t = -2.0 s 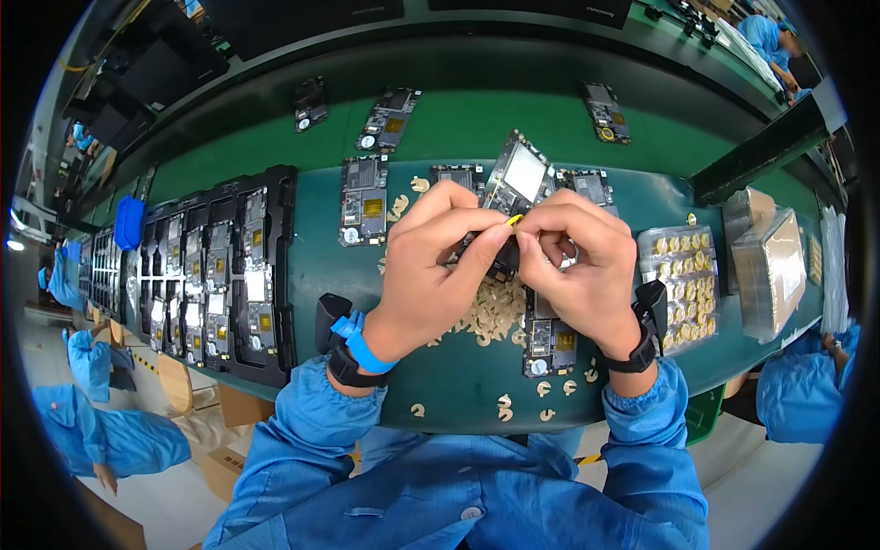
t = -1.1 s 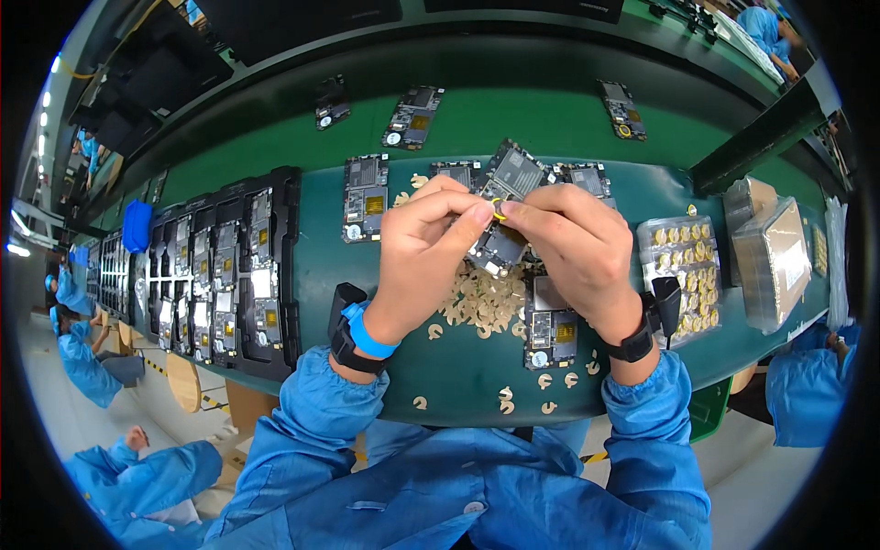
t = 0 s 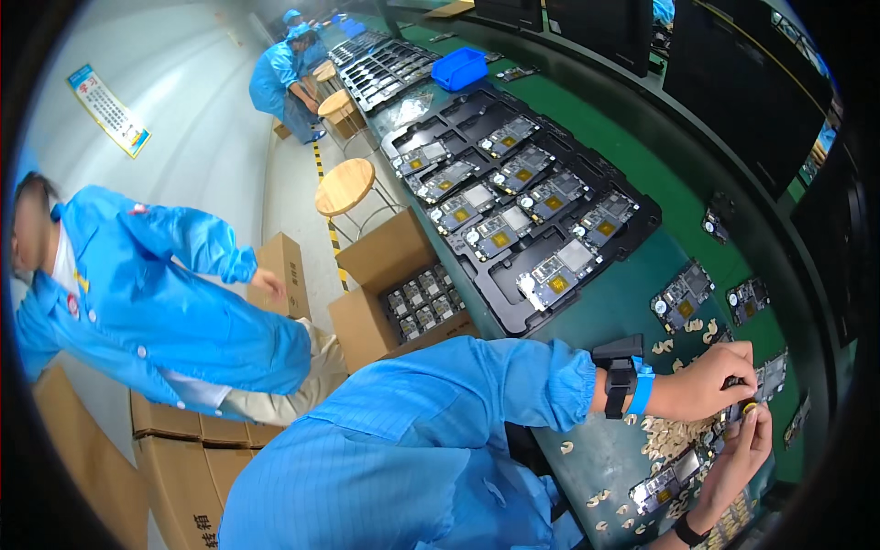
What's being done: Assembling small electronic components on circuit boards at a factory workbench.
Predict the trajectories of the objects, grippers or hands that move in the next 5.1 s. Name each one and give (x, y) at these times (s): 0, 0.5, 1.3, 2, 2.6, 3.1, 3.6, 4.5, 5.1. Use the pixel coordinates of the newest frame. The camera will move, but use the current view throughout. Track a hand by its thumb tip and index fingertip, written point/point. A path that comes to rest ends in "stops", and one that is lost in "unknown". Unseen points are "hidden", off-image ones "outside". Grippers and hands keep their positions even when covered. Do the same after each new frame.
black circuit board: (753, 392) (781, 378) (782, 399) (777, 401) (776, 396) (781, 393) (788, 385) (798, 389) (799, 415)
yellow-rimmed coin cell: (749, 410) (772, 397) (750, 406) (752, 404) (753, 394) (755, 393) (761, 390) (771, 398) (789, 424)
left hand: (748, 391)/(750, 386) (735, 383)/(746, 382) (744, 397)/(753, 393) (737, 402)/(750, 390) (742, 384)/(752, 379) (741, 383)/(750, 377) (742, 378)/(752, 369) (737, 385)/(749, 377) (728, 383)/(736, 381)
right hand: (754, 413)/(751, 407) (757, 408)/(757, 405) (742, 409)/(744, 410) (741, 409)/(747, 408) (736, 414)/(750, 393) (734, 415)/(749, 393) (731, 419)/(755, 398) (748, 408)/(760, 402) (791, 420)/(796, 426)

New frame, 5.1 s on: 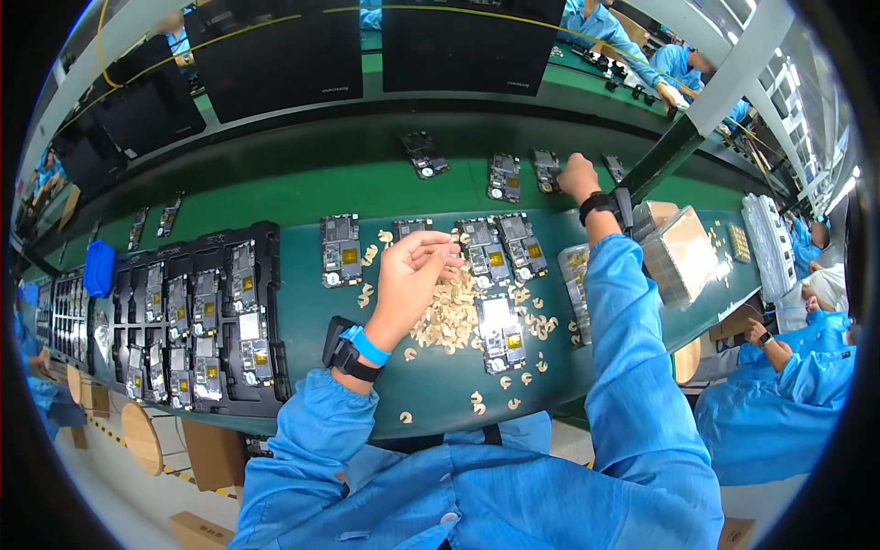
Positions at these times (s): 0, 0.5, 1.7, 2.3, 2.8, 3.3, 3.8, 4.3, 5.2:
black circuit board: (547, 170) (570, 180) stops
black circuit board: (505, 177) (493, 160) (439, 217) (464, 238) (442, 226) (428, 217) (423, 222) (453, 238) (458, 216)
yellow-rimmed coin cell: (546, 186) (569, 189) (569, 189) (569, 189) (569, 189) (569, 189) (569, 189) (569, 189) hidden
yellow-rimmed coin cell: hidden hidden (592, 291) (457, 262) (449, 258) (450, 259) (428, 244) (454, 265) (466, 257)
left hand: (443, 250)/(449, 239) (438, 248)/(447, 240) (431, 246)/(439, 242) (452, 257)/(462, 261) (445, 252)/(449, 252) (445, 255)/(442, 247) (427, 241)/(434, 238) (445, 251)/(455, 252) (442, 250)/(436, 210)
right hand: (552, 176)/(561, 172) (490, 165)/(511, 134) (599, 294)/(599, 284) (471, 262)/(470, 249) (464, 265)/(462, 253) (463, 267)/(465, 257) (472, 281)/(477, 276) (476, 254)/(472, 245) (478, 250)/(478, 248)

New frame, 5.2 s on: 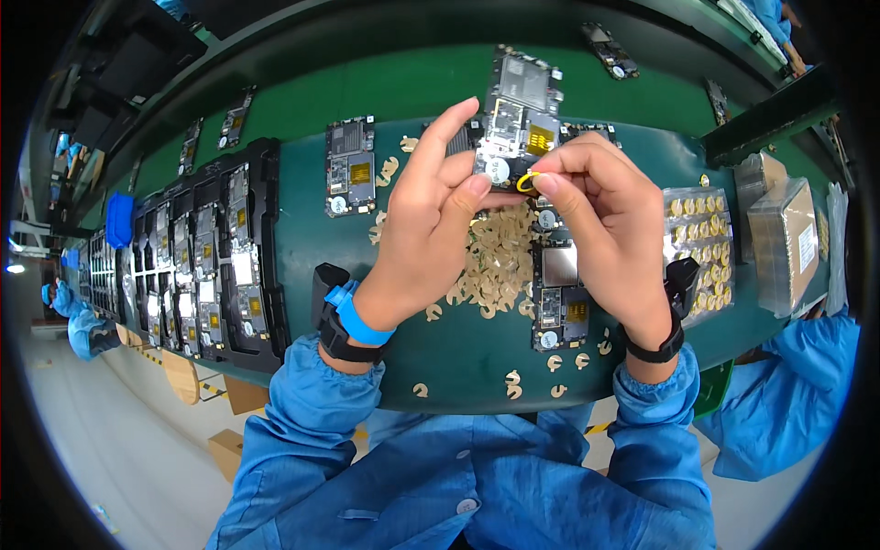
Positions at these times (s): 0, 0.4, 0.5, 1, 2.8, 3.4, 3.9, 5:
black circuit board: (520, 121) (548, 119) (549, 120) (548, 122) (503, 91) (563, 57) stops
black circuit board: (609, 51) (609, 51) (609, 51) (609, 51) (609, 51) (609, 51) (680, 55) (596, 170)
yellow-rimmed coin cell: (528, 183) (516, 185) (517, 185) (516, 186) (474, 166) (555, 76) stops
left hand: (488, 174)/(482, 110) (499, 186)/(507, 145) (501, 185)/(508, 144) (512, 199)/(515, 146) (485, 160)/(497, 132) (472, 166)/(484, 151) (494, 179)/(507, 168) (497, 196)/(510, 183)
right hand: (547, 179)/(546, 176) (536, 183)/(539, 182) (536, 185)/(541, 183) (532, 188)/(542, 185) (537, 147)/(544, 157) (599, 71)/(609, 73) (663, 68)/(679, 69) (710, 274)/(712, 265)

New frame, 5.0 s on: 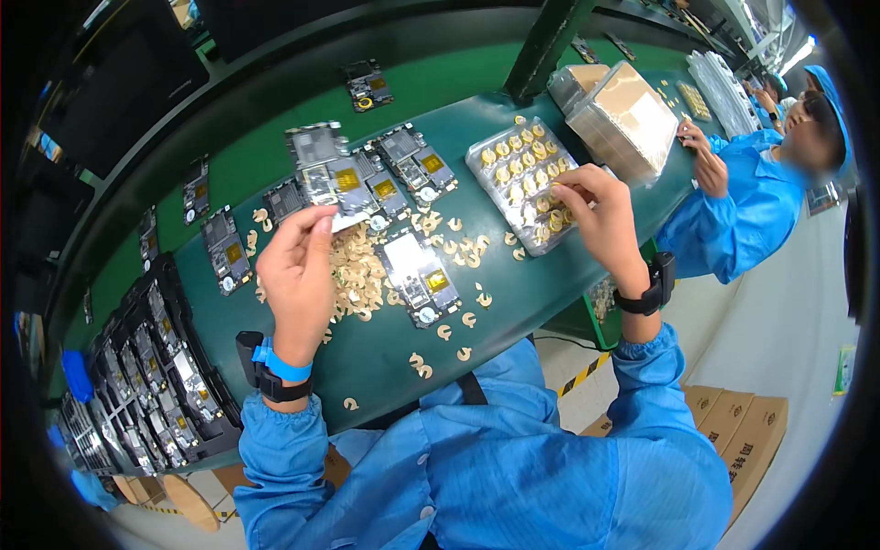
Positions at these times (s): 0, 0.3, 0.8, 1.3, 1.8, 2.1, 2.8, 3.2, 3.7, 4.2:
black circuit board: (330, 172) (363, 205) (287, 193) (270, 186) (288, 182) (277, 184) (308, 178) (321, 175) (333, 184) (334, 186)
yellow-rimmed coin cell: (554, 190) (427, 226) (329, 215) (340, 211) (325, 212) (317, 205) (342, 218) (357, 215) (350, 223) (349, 219)
left hand: (326, 223)/(334, 209) (365, 237)/(377, 233) (324, 218)/(335, 212) (329, 220)/(327, 209) (317, 220)/(324, 210) (309, 216)/(318, 205) (332, 225)/(342, 218) (328, 219)/(321, 181) (335, 220)/(333, 187) (344, 226)/(334, 187)
right hand: (559, 192)/(557, 184) (444, 218)/(432, 205) (355, 219)/(346, 204) (360, 218)/(356, 206) (367, 219)/(366, 205) (362, 236)/(371, 226) (359, 224)/(352, 201) (368, 210)/(367, 204) (367, 216)/(368, 212) (366, 219)/(371, 217)

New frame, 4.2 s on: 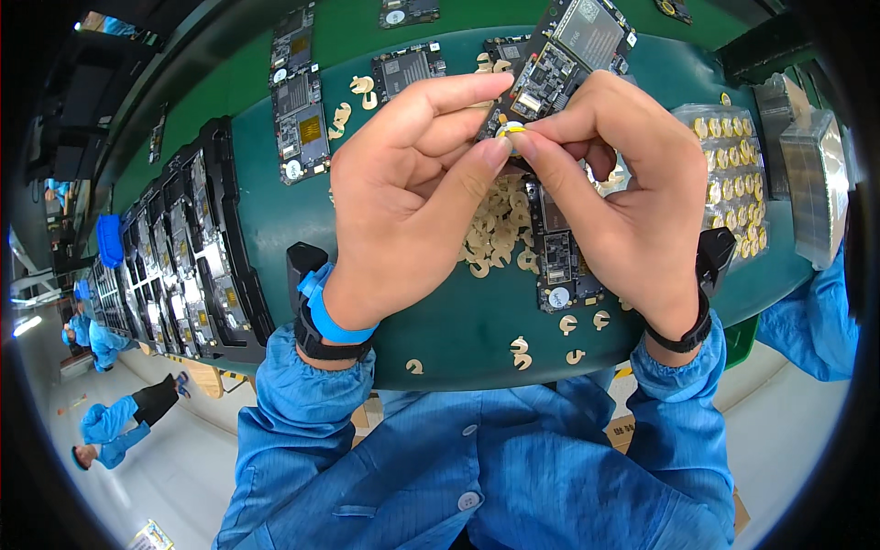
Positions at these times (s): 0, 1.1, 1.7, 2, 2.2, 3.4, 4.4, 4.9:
black circuit board: (560, 73) (552, 67) (540, 61) (546, 65) (546, 66) (557, 65) outside outside
yellow-rimmed coin cell: (513, 133) (495, 122) (488, 132) (492, 135) (492, 136) (506, 121) outside outside
left hand: (502, 142)/(501, 73) (482, 125)/(481, 67) (469, 122)/(464, 65) (464, 124)/(467, 68) (464, 126)/(467, 66) (483, 129)/(484, 67) (462, 101)/(479, 88) (522, 125)/(533, 102)
right hand: (538, 143)/(550, 143) (521, 143)/(515, 117) (529, 147)/(511, 118) (525, 149)/(515, 127) (525, 148)/(515, 128) (516, 117)/(599, 86) (675, 59)/(680, 60) (713, 113)/(696, 103)

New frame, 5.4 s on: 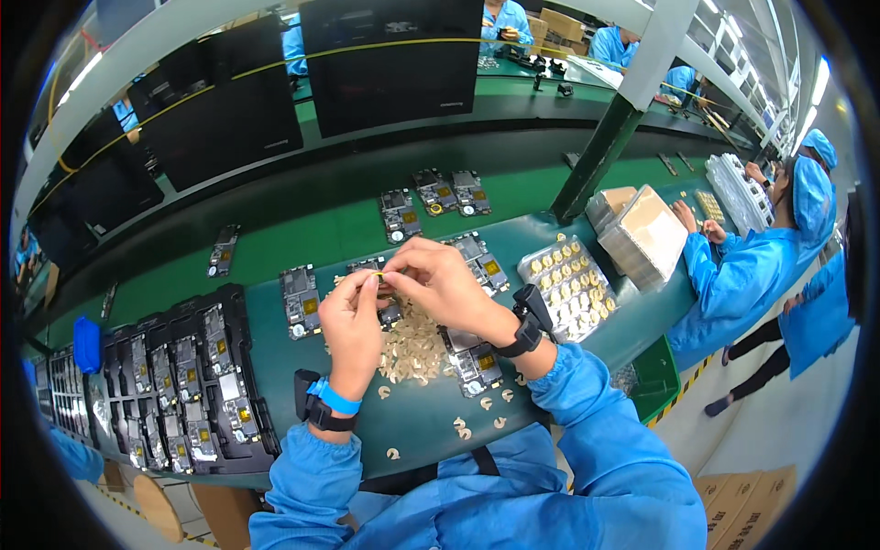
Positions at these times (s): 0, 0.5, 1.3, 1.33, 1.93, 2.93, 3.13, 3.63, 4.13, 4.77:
black circuit board: (478, 264) (478, 264) (478, 264) (478, 264) (478, 264) (478, 264) (476, 261) (436, 236) (408, 232) (415, 259)
yellow-rimmed coin cell: (378, 274) (383, 275) (384, 274) (381, 272) (406, 271) (481, 214) (475, 222) (488, 183) (443, 241) (414, 270)
left hand: (375, 276)/(383, 270) (375, 275)/(382, 271) (373, 275)/(379, 272) (371, 274)/(377, 271) (397, 277)/(400, 269) (434, 302)/(432, 287) (441, 318)/(439, 303) (448, 298)/(450, 282) (388, 276)/(393, 258) (403, 279)/(404, 255)
right hand: (394, 277)/(392, 269) (398, 282)/(396, 278) (407, 282)/(413, 278) (412, 280)/(416, 276) (414, 282)/(411, 269) (479, 238)/(488, 215) (477, 258)/(483, 222) (455, 219)/(486, 183) (456, 239)/(454, 235) (424, 270)/(419, 262)

